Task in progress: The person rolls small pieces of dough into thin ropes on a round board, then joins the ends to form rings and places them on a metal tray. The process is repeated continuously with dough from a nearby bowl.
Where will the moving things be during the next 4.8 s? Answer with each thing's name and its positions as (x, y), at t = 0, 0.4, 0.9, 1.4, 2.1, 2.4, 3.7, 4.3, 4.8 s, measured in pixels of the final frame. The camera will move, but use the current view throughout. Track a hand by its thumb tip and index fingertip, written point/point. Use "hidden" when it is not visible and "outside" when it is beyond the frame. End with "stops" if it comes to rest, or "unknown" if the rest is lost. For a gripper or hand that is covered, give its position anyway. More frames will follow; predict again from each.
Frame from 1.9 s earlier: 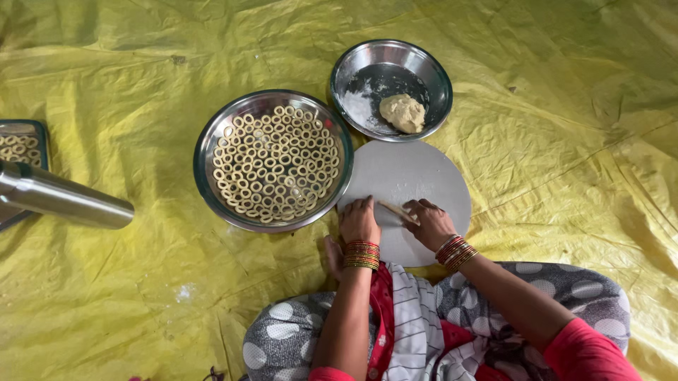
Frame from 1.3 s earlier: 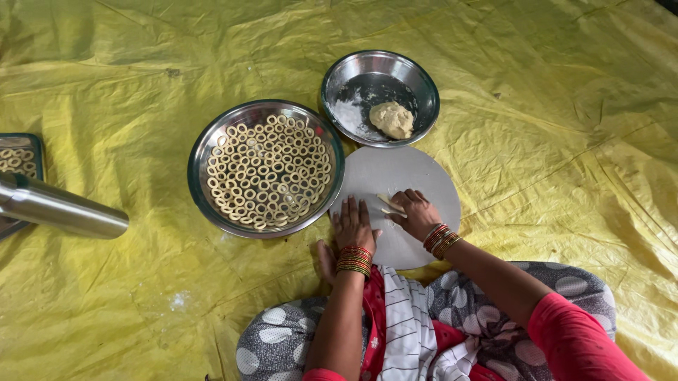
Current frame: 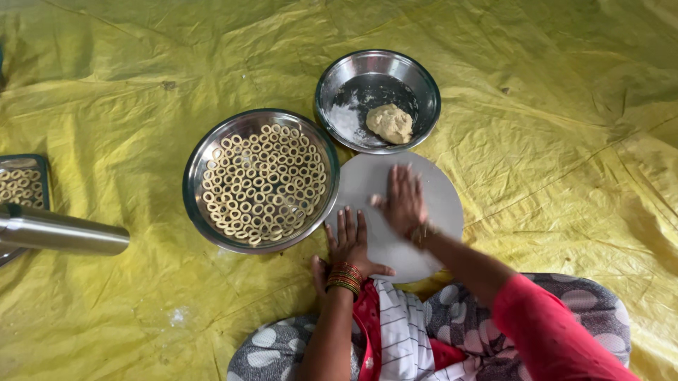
thin dough rope: (403, 197) (407, 187) (405, 182) (403, 180) (392, 222) (401, 197) (403, 193) (408, 193) (411, 193)
left hand: (392, 276)/(357, 210) (393, 276)/(356, 207) (393, 276)/(356, 207) (393, 274)/(356, 206) (345, 251)/(337, 233) (335, 246)/(321, 234) (351, 250)/(342, 255) stops
right hand: (368, 197)/(394, 165) (382, 160)/(415, 139) (391, 149)/(424, 129) (389, 155)/(423, 130) (360, 239)/(379, 206) (358, 190)/(385, 162) (380, 181)/(415, 161) (396, 188)/(433, 167) (405, 186)/(442, 172)

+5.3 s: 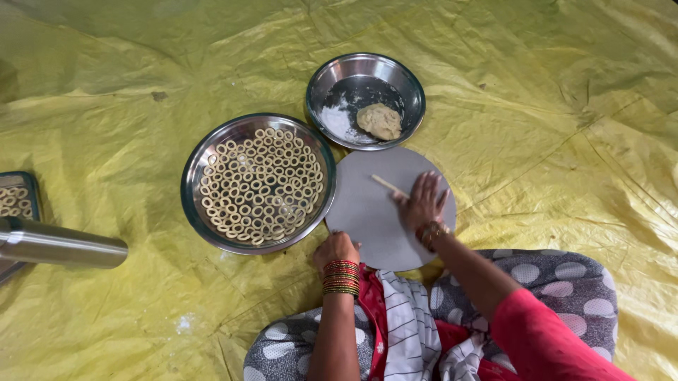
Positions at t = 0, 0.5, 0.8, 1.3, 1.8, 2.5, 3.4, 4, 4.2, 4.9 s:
thin dough rope: (402, 194) (409, 197) (411, 185) (403, 193) (404, 188) (397, 194) (382, 204) (382, 192) (380, 205) (389, 190)
left hand: (357, 244)/(343, 250) (358, 244)/(345, 248) (357, 245)/(345, 253) (360, 246)/(348, 250) (357, 248)/(345, 252) (359, 247)/(347, 251) (352, 246)/(348, 247) (351, 257)/(344, 257) stops
right hand: (394, 191)/(425, 172) (353, 199)/(379, 171) (360, 171)/(389, 151) (346, 187)/(372, 162) (349, 188)/(373, 162) (342, 194)/(361, 164) (351, 209)/(369, 177) (352, 197)/(375, 165) (345, 209)/(368, 175) (376, 183)/(400, 161)

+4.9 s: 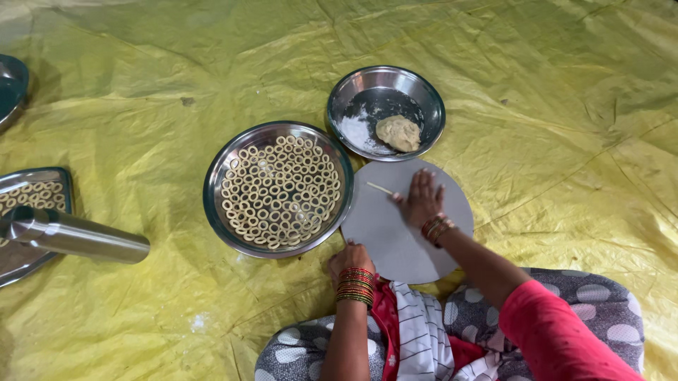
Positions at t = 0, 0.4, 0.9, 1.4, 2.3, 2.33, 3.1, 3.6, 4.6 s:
thin dough rope: (407, 200) (402, 217) (401, 218) (404, 210) (416, 200) (416, 202) (420, 202) (384, 243) (410, 223)
right hand: (394, 193)/(419, 171) (385, 246)/(404, 209) (384, 247)/(406, 210) (390, 238)/(410, 199) (407, 238)/(434, 206) (410, 234)/(437, 203) (405, 253)/(434, 226) (404, 246)/(425, 212) (458, 225)/(467, 218)

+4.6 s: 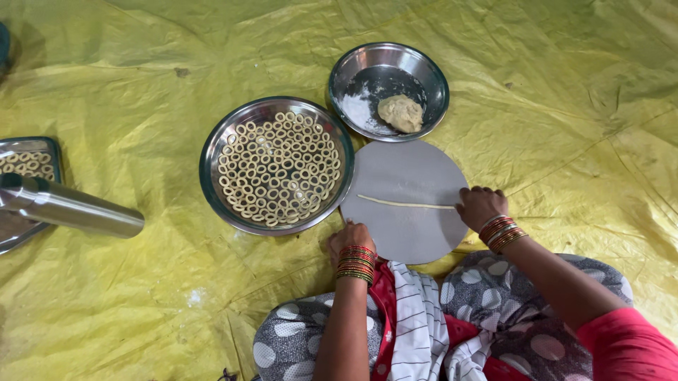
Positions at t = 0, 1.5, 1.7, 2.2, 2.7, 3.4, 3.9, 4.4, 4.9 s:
thin dough rope: (408, 204) (409, 193) (409, 211) (413, 213) (412, 210) (411, 208) (412, 187) (411, 192) (415, 207)
left hand: (368, 247)/(360, 243) (378, 252)/(364, 244) (375, 251)/(365, 240) (377, 256)/(367, 244) (373, 260)/(362, 249) (374, 257)/(365, 245) stops
right hand: (456, 206)/(465, 200) (363, 195)/(377, 163) (362, 228)/(371, 192) (369, 234)/(382, 196) (373, 219)/(392, 183) (371, 223)/(391, 186) (367, 181)/(386, 149) (360, 209)/(374, 172) (374, 234)/(380, 194)

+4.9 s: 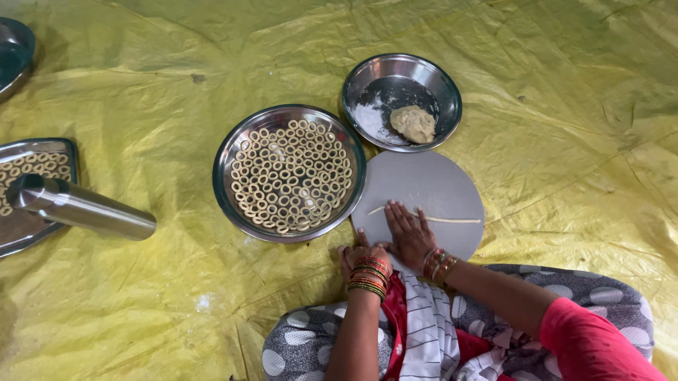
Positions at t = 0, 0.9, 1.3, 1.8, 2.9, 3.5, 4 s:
thin dough rope: (425, 218) (425, 201) (425, 221) (427, 201) (426, 218) (433, 214) (433, 220)
left hand: (384, 265)/(379, 247) (383, 271)/(371, 258) stops
right hand: (382, 244)/(390, 204) (392, 195)/(418, 168) (399, 244)/(417, 204) (403, 206)/(428, 176) (398, 235)/(422, 201) (416, 233)/(439, 201) (411, 240)/(436, 205)

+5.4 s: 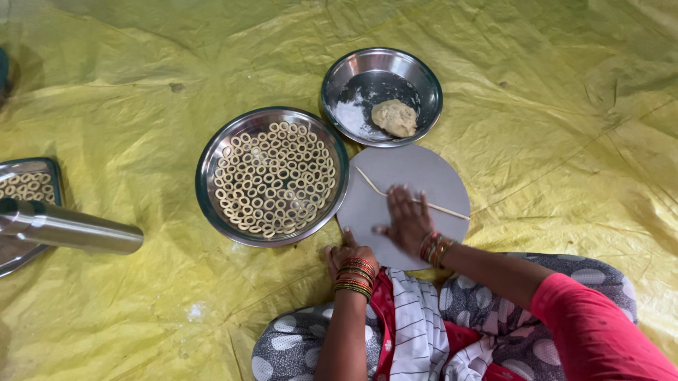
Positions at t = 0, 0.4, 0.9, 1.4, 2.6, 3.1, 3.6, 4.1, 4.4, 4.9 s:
thin dough rope: (408, 200) (408, 197) (406, 205) (385, 227) (402, 237) (403, 226) (401, 232) (404, 234) stops
left hand: (373, 266)/(360, 254) (373, 267)/(361, 255) (375, 263)/(359, 253) (376, 256)/(362, 247) (381, 236)/(378, 224) (373, 230)/(373, 221) (362, 215)/(358, 205) (373, 211)/(368, 198) (376, 215)/(377, 199) (373, 223)/(381, 198)
right hand: (375, 226)/(394, 189) (370, 217)/(392, 182) (374, 232)/(389, 196) (379, 219)/(382, 204) (392, 214)/(384, 210) (396, 196)/(387, 198) (382, 224)/(372, 217) (384, 215)/(375, 216) (385, 216)/(376, 212) (384, 222)/(374, 213)

